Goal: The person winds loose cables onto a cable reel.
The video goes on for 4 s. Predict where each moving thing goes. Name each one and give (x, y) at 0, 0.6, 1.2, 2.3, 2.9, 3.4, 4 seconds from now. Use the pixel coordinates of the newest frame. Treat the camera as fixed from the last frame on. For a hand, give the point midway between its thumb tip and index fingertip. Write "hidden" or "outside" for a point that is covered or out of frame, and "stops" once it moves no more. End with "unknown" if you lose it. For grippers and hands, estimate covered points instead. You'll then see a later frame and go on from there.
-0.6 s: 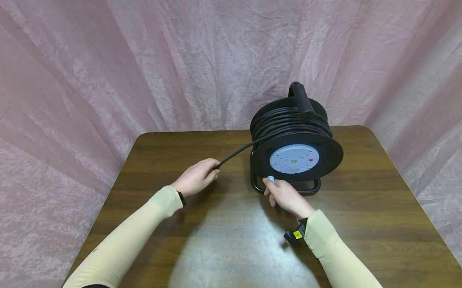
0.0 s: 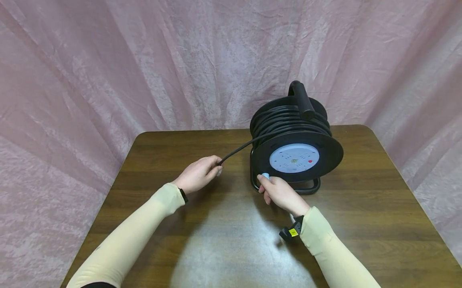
black cable with white plug: (221, 162) (223, 164) (227, 162) (236, 153) (247, 151) (252, 148) (258, 140)
left hand: (220, 168) (226, 168) (230, 163) (236, 149) (243, 146) (248, 145) (252, 138)
right hand: (257, 184) (252, 180) (250, 176) (251, 166) (259, 159) (265, 157) (280, 152)

